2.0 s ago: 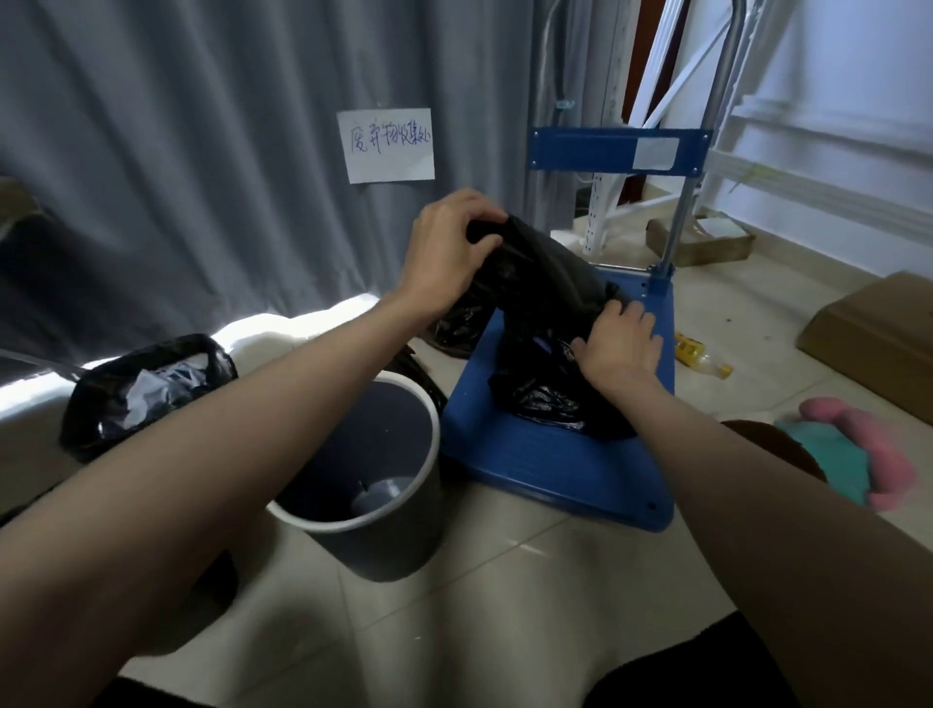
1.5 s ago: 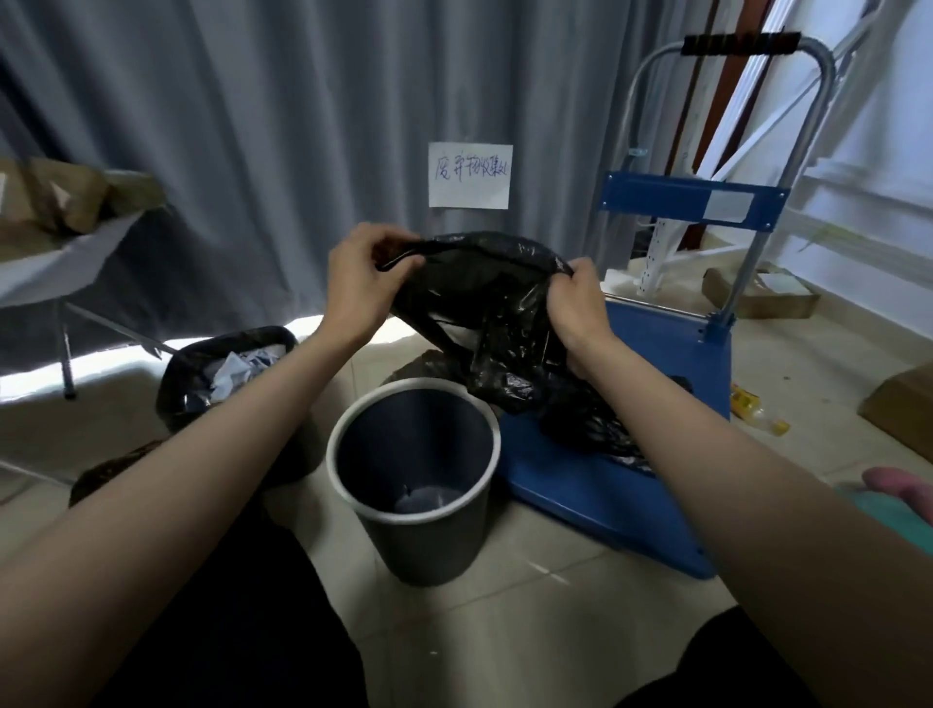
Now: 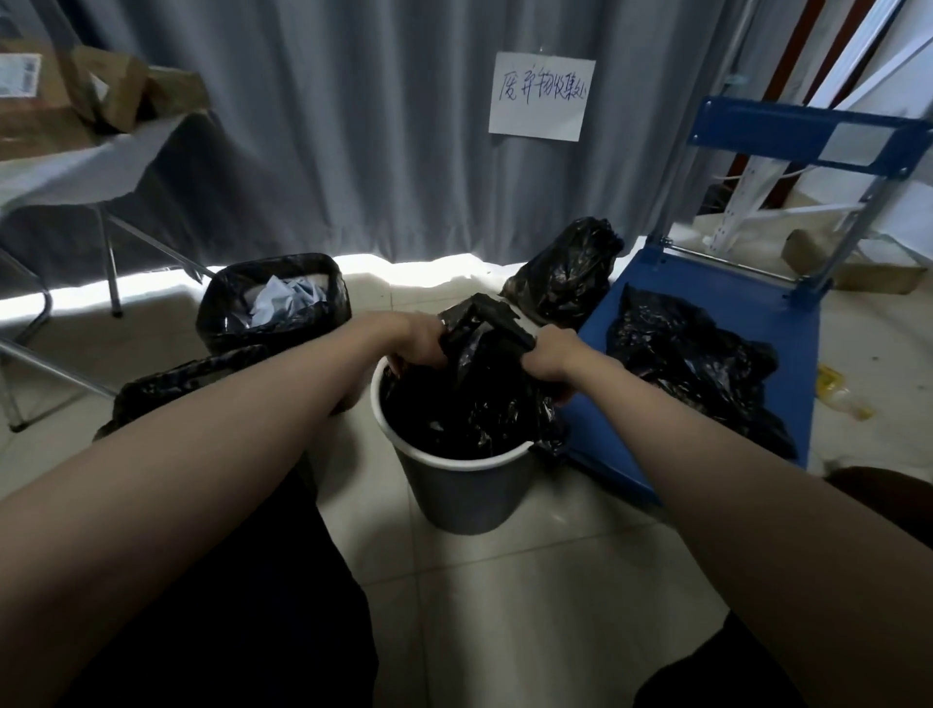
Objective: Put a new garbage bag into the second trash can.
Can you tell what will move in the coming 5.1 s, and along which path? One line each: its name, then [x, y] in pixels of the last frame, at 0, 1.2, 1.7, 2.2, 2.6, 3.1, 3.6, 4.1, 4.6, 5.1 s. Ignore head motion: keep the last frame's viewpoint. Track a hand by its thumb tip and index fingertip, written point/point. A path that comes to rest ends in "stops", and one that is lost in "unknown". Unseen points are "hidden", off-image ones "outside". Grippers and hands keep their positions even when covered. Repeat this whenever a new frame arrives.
left hand: [445, 366]/[441, 362] [464, 318]/[450, 287] [490, 315]/[489, 304] [486, 319]/[474, 290] [465, 312]/[461, 282] [475, 310]/[481, 307] [476, 331]/[469, 301] [476, 328]/[474, 297] [442, 326]/[454, 332] [417, 313]/[426, 308]
right hand: [525, 356]/[532, 359] [520, 318]/[533, 308] [499, 309]/[501, 318] [521, 310]/[513, 305] [536, 297]/[539, 312] [534, 310]/[540, 287] [521, 280]/[533, 316] [568, 307]/[572, 297] [554, 325]/[531, 328] [564, 358]/[548, 332]

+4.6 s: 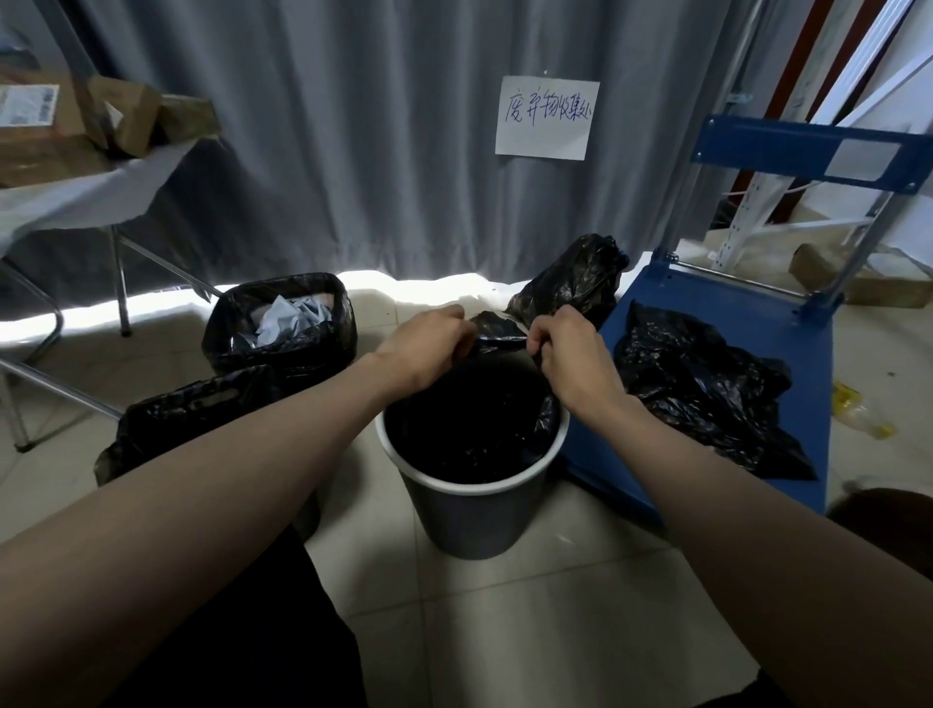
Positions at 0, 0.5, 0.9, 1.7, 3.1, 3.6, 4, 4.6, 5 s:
left hand: [447, 346]/[459, 352] [422, 332]/[431, 328] [434, 340]/[446, 319] [457, 356]/[457, 340] [457, 431]/[471, 420] [420, 477]/[428, 469] [418, 502]/[407, 492] [399, 410]/[383, 410] [408, 406]/[393, 385]
right hand: [560, 345]/[537, 348] [571, 378]/[554, 352] [557, 381]/[553, 355] [516, 382]/[522, 381] [563, 467]/[561, 472] [551, 489]/[551, 492] [532, 460]/[544, 476] [471, 494]/[478, 477] [482, 500]/[485, 481]

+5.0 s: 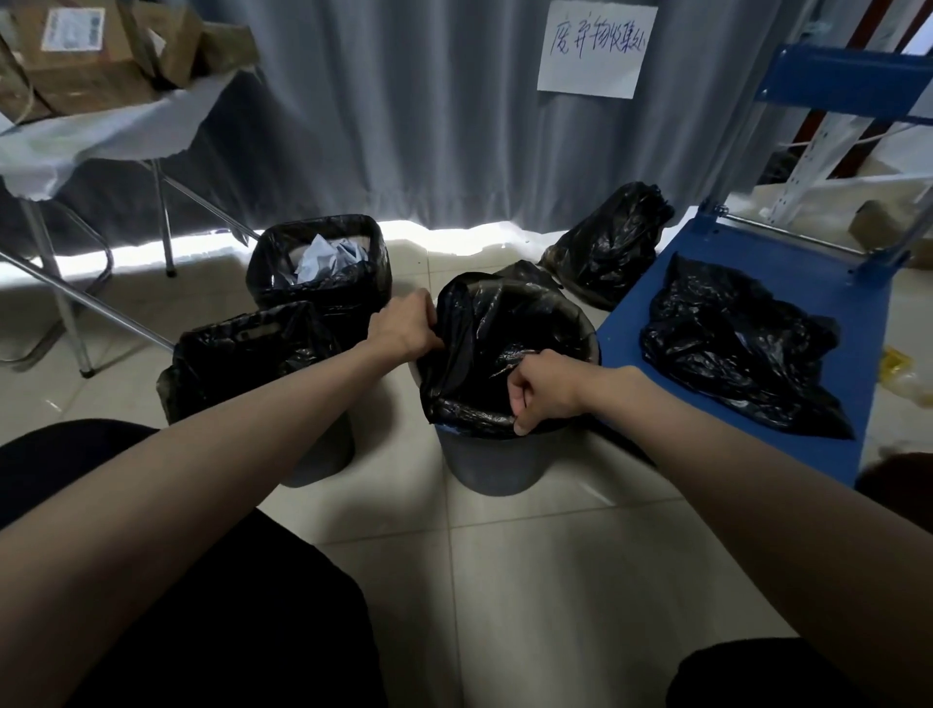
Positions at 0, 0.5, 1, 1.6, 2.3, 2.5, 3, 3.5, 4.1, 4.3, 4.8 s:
empty black garbage bag: [500, 353] [489, 357] [487, 357] [496, 354] [498, 372] [498, 373] [500, 375] stops
left hand: [445, 342]/[431, 321] [392, 342]/[392, 324] [406, 354]/[401, 340] [408, 369]/[409, 348] [421, 328]/[424, 327] [430, 325]/[424, 316] [463, 420]/[459, 375] [450, 436]/[439, 417] [475, 414]/[477, 402] [453, 449]/[458, 429] [485, 460]/[486, 430]
right hand: [514, 432]/[518, 415] [523, 437]/[528, 418] [494, 439]/[509, 410] [502, 431]/[500, 415] [550, 451]/[541, 433] [532, 450]/[543, 434] [520, 415]/[543, 410] [497, 422]/[529, 405] [494, 406]/[511, 408] [474, 438]/[505, 436] [531, 461]/[539, 437]

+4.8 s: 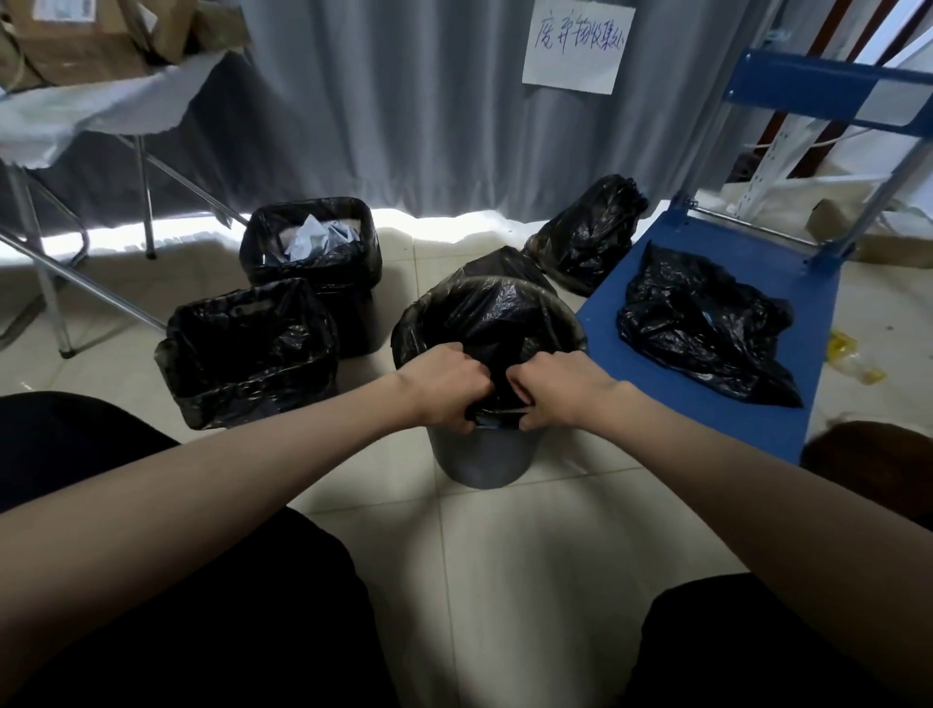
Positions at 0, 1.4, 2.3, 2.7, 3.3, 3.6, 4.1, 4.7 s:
empty black garbage bag: [488, 347] [492, 347] [491, 361] [491, 373] [490, 369] [495, 366] [442, 355] [370, 352]
round gray trash can: [487, 385] [487, 385] [492, 388] [495, 391] [493, 394] [493, 396] [439, 387] [377, 383]
left hand: [478, 420]/[478, 394] [540, 424]/[517, 400] [469, 391]/[459, 353] [475, 376]/[478, 358] [485, 436]/[469, 436] [494, 380]/[484, 362] [402, 366]/[376, 312] [334, 333]/[309, 303]
right hand: [519, 420]/[527, 397] [595, 339]/[593, 341] [571, 364]/[569, 323] [578, 361]/[566, 318] [582, 365]/[582, 337] [592, 366]/[582, 340] [513, 361]/[516, 327] [424, 330]/[440, 307]

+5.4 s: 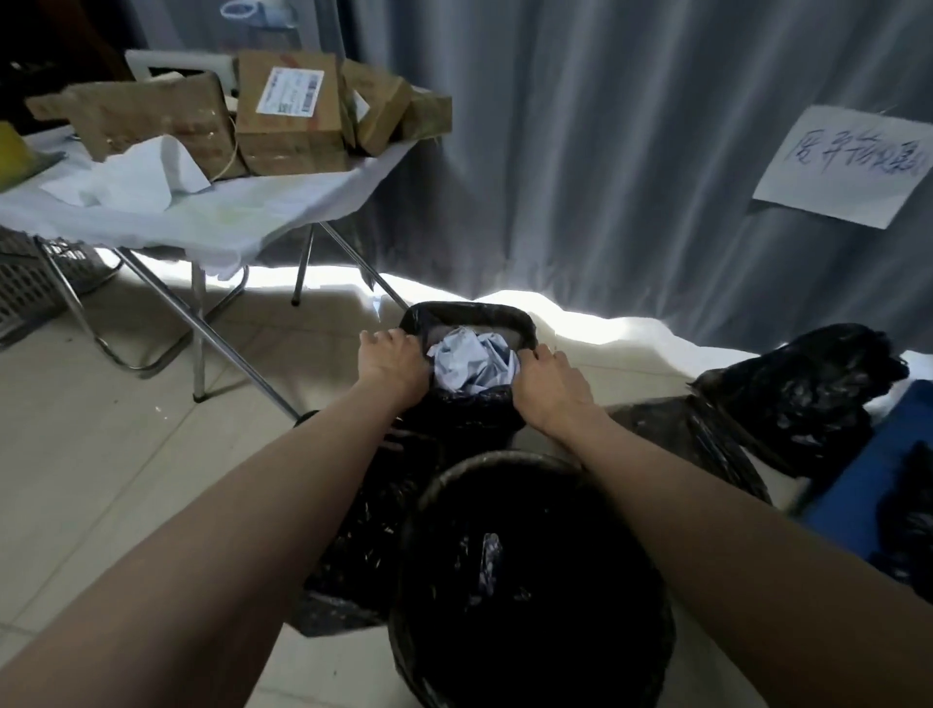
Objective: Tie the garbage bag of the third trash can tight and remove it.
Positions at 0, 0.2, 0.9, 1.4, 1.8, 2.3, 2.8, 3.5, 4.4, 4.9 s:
square trash can: [468, 382] [466, 381] [572, 311] outside outside outside stops
black garbage bag with crumpled paper: [469, 362] [467, 363] [580, 276] outside outside outside outside outside outside outside
left hand: [417, 359]/[403, 340] [403, 362]/[393, 353] [482, 276]/[466, 261] [865, 585]/[818, 529] outside outside/[685, 664] outside outside outside outside
right hand: [525, 374]/[526, 357] [520, 369]/[525, 348] [664, 321]/[671, 323] outside outside outside outside outside outside outside

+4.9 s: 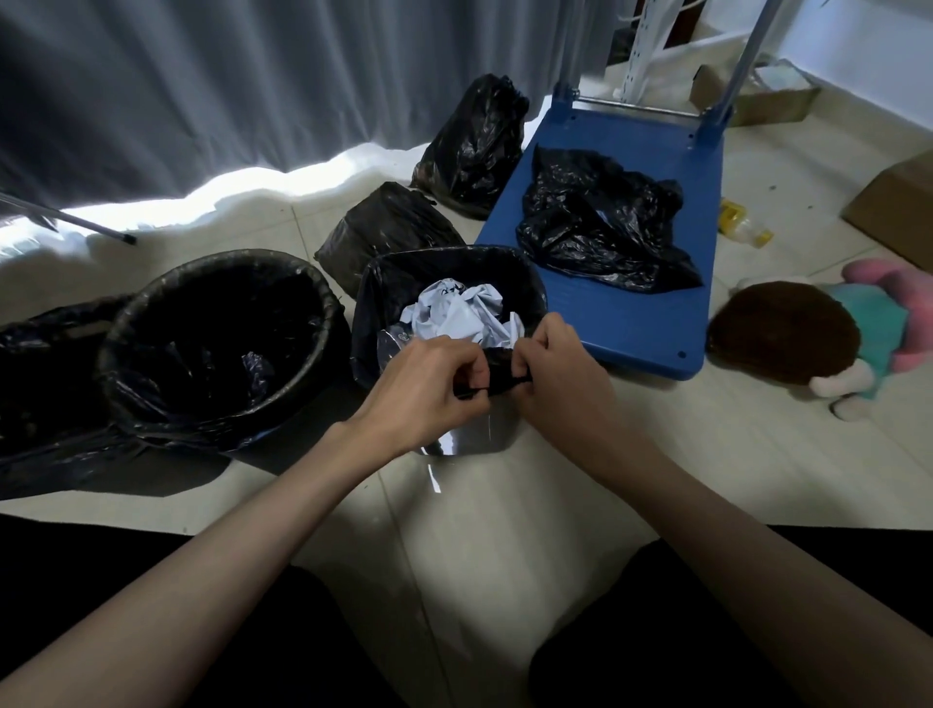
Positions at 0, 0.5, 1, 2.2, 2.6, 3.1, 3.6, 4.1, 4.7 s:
black garbage bag with crumpled paper: [452, 323] [451, 322] [451, 323] [456, 326] [458, 328] [467, 335] [469, 332] stops
left hand: [481, 395]/[476, 387] [478, 395]/[475, 387] [494, 364]/[516, 353] [537, 349]/[538, 304] [531, 309]/[528, 289] [523, 237]/[527, 240] [509, 236]/[510, 231] [478, 231]/[494, 212] [451, 228]/[458, 212]
right hand: [522, 376]/[526, 373] [540, 365]/[529, 373] [547, 338]/[562, 347] [545, 288]/[554, 275] [552, 253]/[564, 242] [558, 258]/[547, 253] [538, 234]/[534, 222] [536, 266]/[537, 251] [573, 271]/[559, 260]

